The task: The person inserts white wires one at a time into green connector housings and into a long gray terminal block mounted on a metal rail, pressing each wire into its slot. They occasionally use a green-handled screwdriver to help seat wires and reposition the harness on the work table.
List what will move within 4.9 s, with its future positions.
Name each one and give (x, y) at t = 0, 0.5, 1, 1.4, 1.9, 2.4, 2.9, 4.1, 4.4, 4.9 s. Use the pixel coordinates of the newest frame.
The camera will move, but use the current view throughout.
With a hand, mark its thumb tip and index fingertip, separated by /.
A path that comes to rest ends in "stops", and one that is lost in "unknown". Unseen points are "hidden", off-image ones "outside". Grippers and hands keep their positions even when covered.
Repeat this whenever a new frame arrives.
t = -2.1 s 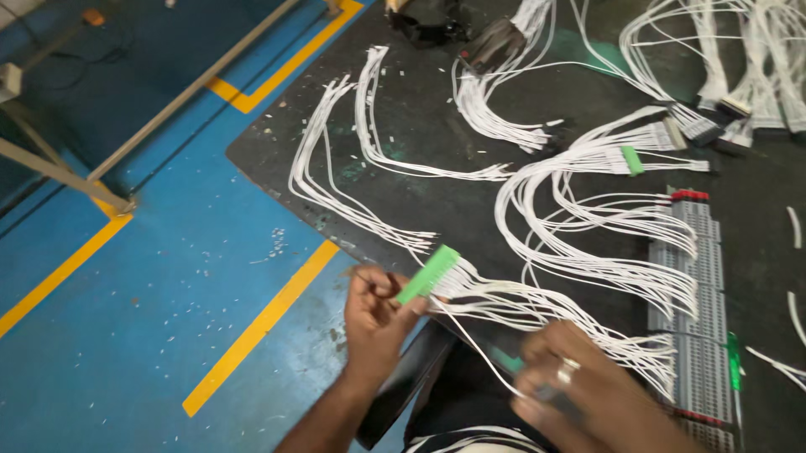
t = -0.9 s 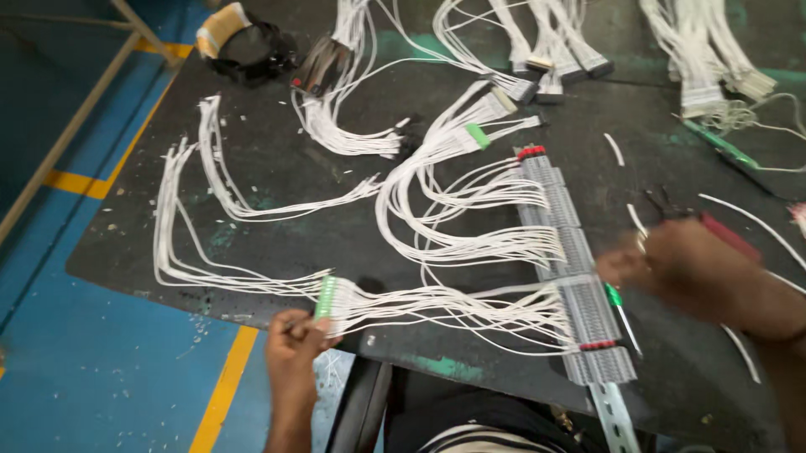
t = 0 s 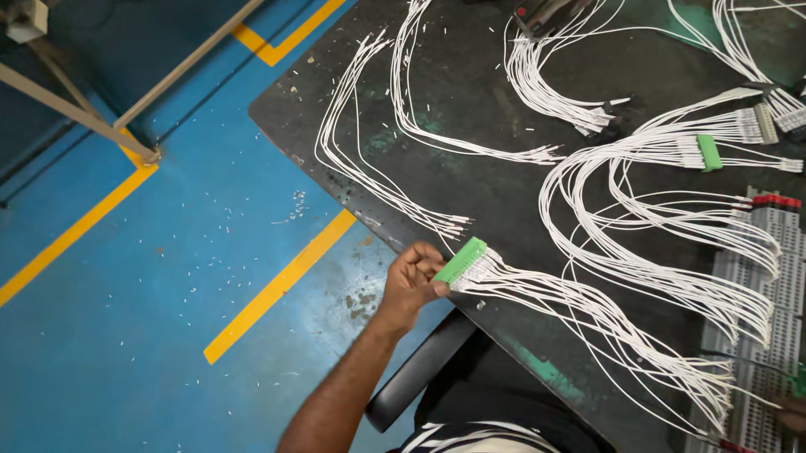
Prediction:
green connector with white wire harness: (460, 263) (469, 285) (479, 312) (482, 308) (475, 306) (498, 321) (500, 322) (510, 331) (478, 286) (469, 254)
white wire with red ferrule: hidden (531, 369) (524, 392) (592, 381) (581, 377) (564, 372) (537, 363) (512, 365) (528, 355) (620, 377)
left hand: (445, 288)/(438, 261) (455, 310)/(437, 276) (462, 340)/(435, 305) (464, 342)/(441, 311) (464, 374)/(436, 330) (480, 355)/(451, 340) (474, 355)/(443, 339) (478, 353)/(449, 348) (457, 319)/(430, 319) (454, 281)/(435, 287)
right hand: (712, 374)/(714, 355) (719, 385)/(728, 363) (707, 392)/(722, 368) (682, 391)/(705, 369) (499, 362)/(512, 345) (509, 361)/(517, 346) (514, 386)/(522, 357) (513, 367)/(532, 369) (545, 381)/(558, 381) (693, 427)/(701, 423)

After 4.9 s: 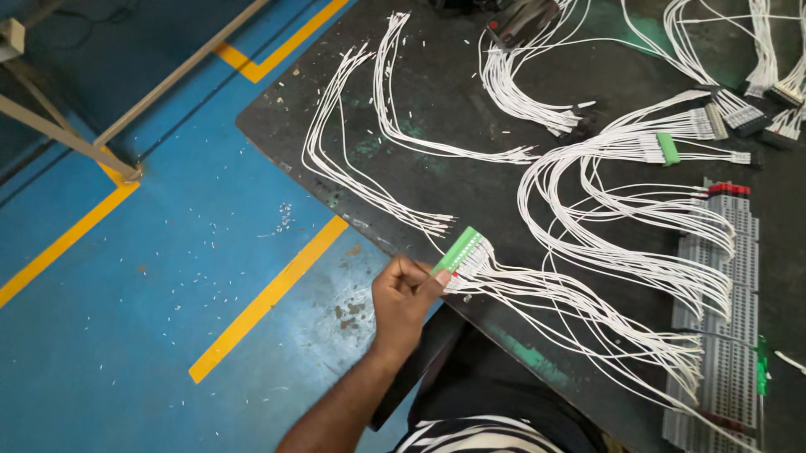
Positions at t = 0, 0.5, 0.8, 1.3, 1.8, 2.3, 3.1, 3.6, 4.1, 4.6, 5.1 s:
green connector with white wire harness: (455, 253) (458, 254) (450, 269) stops
white wire with red ferrule: (604, 367) (608, 390) (580, 358) (540, 325) (543, 331) (548, 337) (549, 346) (542, 337) (557, 340) (557, 324) (552, 326)
small white marker sleeve: hidden hidden hidden hidden hidden hidden hidden hidden hidden (644, 433) (676, 426)
left hand: (442, 278)/(423, 285) (501, 302)/(501, 295) (640, 446)/(666, 438) (638, 417)/(644, 404) (622, 415)/(628, 404) (640, 425)/(643, 412) outside/(663, 437) (644, 434)/(653, 420) (636, 435)/(650, 428) (612, 414)/(616, 401) (612, 411)/(614, 402)
right hand: (675, 411)/(682, 407) (683, 451)/(691, 441) outside/(653, 452) (634, 429)/(641, 420) (622, 423)/(627, 412) (639, 434)/(652, 429) outside/(672, 450) (645, 447)/(664, 445) (633, 447)/(654, 445) outside/(677, 448) (649, 450)/(665, 450)

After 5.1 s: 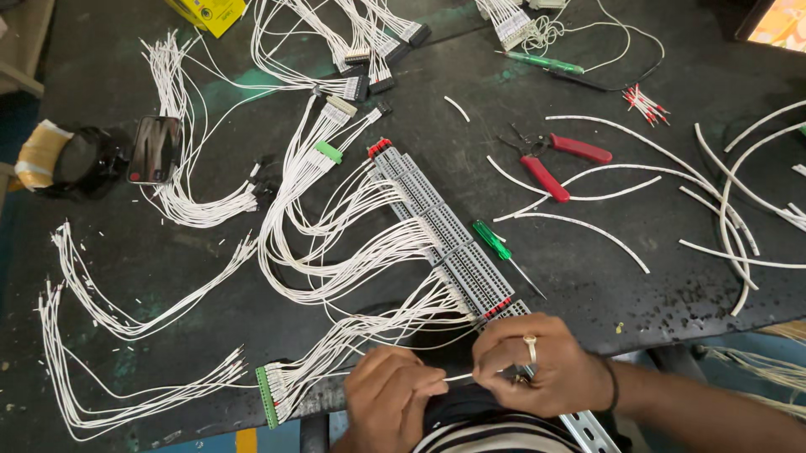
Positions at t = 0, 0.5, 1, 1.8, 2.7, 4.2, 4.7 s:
white wire with red ferrule: (348, 374) (383, 355) (433, 365) (431, 359) stops
long white marker sleeve tube: (570, 199) (570, 199) (570, 199) (570, 199) (570, 199) (552, 200) (554, 209)
small white marker sleeve: (480, 346) (495, 317) (524, 232) (513, 238) (595, 199) hidden hidden
left hand: (442, 380)/(435, 376) (369, 358)/(374, 356) (415, 366)/(418, 363) (412, 363)/(411, 357) (401, 362)/(404, 353) (404, 358)/(405, 351) (407, 359)/(407, 349)
right hand: (485, 378)/(485, 372) (505, 322)/(503, 319) (529, 238)/(530, 232) (520, 242)/(522, 227) (585, 194)/(586, 188) (547, 219)/(538, 192) (544, 214)/(538, 195)

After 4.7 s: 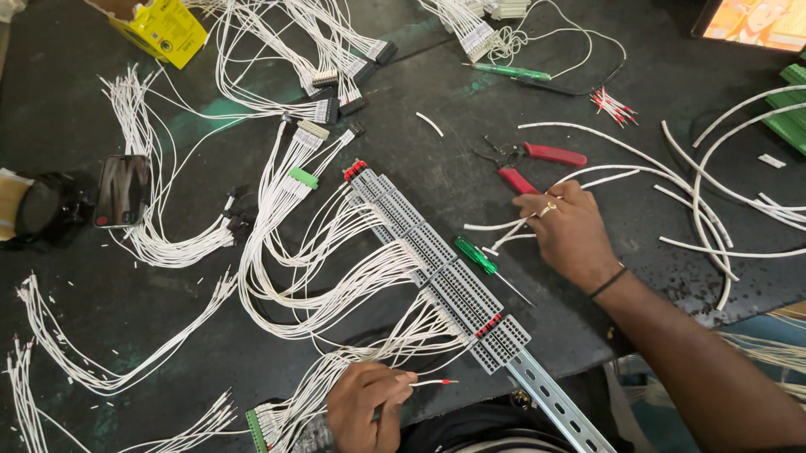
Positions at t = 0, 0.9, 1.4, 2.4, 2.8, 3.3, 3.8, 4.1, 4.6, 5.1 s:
white wire with red ferrule: (422, 384) (428, 441) (391, 439) (378, 436) outside outside outside (421, 451) outside outside
long white marker sleeve tube: (535, 216) (441, 338) (394, 369) (386, 357) (347, 442) outside (362, 426) (371, 400) (366, 407) (360, 428)
left hand: (402, 385)/(401, 377) (433, 389)/(425, 365) (379, 375)/(379, 364) (353, 377)/(355, 361) (449, 401)/(439, 371) (424, 406)/(428, 401) (457, 399)/(454, 380) (431, 387)/(427, 371) (447, 397)/(450, 393) (438, 399)/(433, 387)
right hand: (526, 221)/(519, 202) (480, 334)/(482, 318) (478, 348)/(478, 331) (493, 326)/(493, 308) (467, 385)/(465, 371) (506, 378)/(506, 380) (469, 391)/(458, 385) (486, 365)/(479, 357) (474, 397)/(472, 384) (463, 428)/(461, 414)

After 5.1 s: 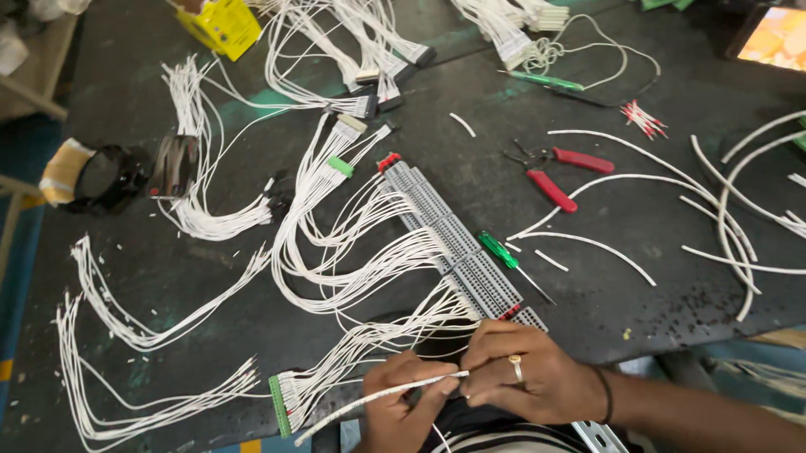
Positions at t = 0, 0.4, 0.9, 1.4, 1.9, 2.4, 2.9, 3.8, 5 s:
white wire with red ferrule: (440, 434) (448, 434) (432, 416) (446, 411) (439, 423) (447, 419) (457, 438) (467, 356) (483, 347)
long white marker sleeve tube: (379, 395) (398, 395) (561, 222) stops
small white marker sleeve: hidden hidden hidden hidden hidden hidden (498, 324) (505, 325) (570, 291)
green-handled screwdriver: (500, 252) (500, 252) (500, 252) (500, 252) (505, 268) (500, 266) (494, 263) hidden hidden
left hand: (452, 382)/(448, 369) (458, 382)/(457, 367) (423, 383)/(439, 366) (442, 384)/(448, 368) (435, 387)/(447, 372) (446, 376)/(451, 371) (464, 425)/(467, 392) (462, 363)/(454, 352) (478, 358)/(471, 348)
right hand: (476, 408)/(475, 393) (489, 394)/(487, 382) (609, 277)/(607, 263) (514, 303)/(501, 299) (509, 264)/(516, 243) (507, 302)/(513, 311) (514, 335)/(482, 314) (517, 315)/(499, 324) (572, 299)/(567, 299)

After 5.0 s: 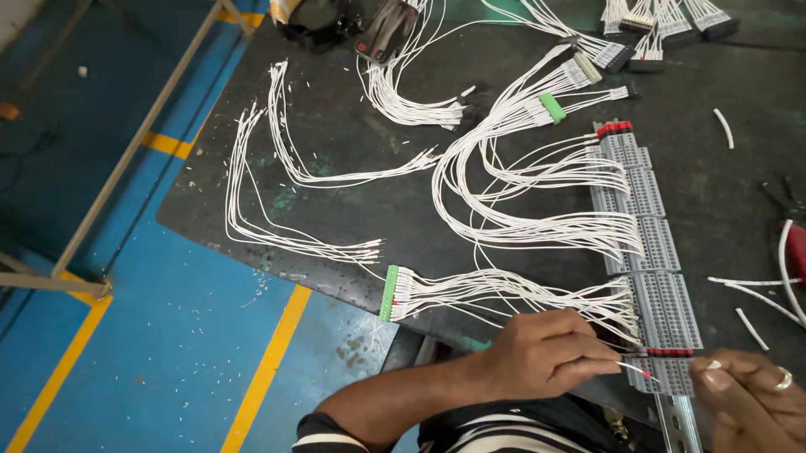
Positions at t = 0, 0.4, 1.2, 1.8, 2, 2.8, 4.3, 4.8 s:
white wire with red ferrule: (625, 365) (618, 372) (613, 386) (608, 387) (597, 375) (575, 361) (582, 357) (589, 351)
small white marker sleeve: (713, 365) (686, 377) (669, 421) (638, 397) (614, 376) (587, 362) (551, 348) hidden
left hand: (610, 371)/(611, 357) (602, 375)/(604, 360) (597, 385)/(602, 374) (598, 389)/(596, 377) (586, 378)/(587, 366) (571, 359)/(576, 353) (562, 359)/(568, 345) (576, 355)/(575, 347)
right hand: (711, 374)/(703, 370) (683, 390)/(677, 373) (654, 420)/(665, 416) (652, 411)/(660, 395) (634, 385)/(637, 377) (602, 369)/(598, 364) (630, 377)/(640, 371) (635, 370)/(634, 341)

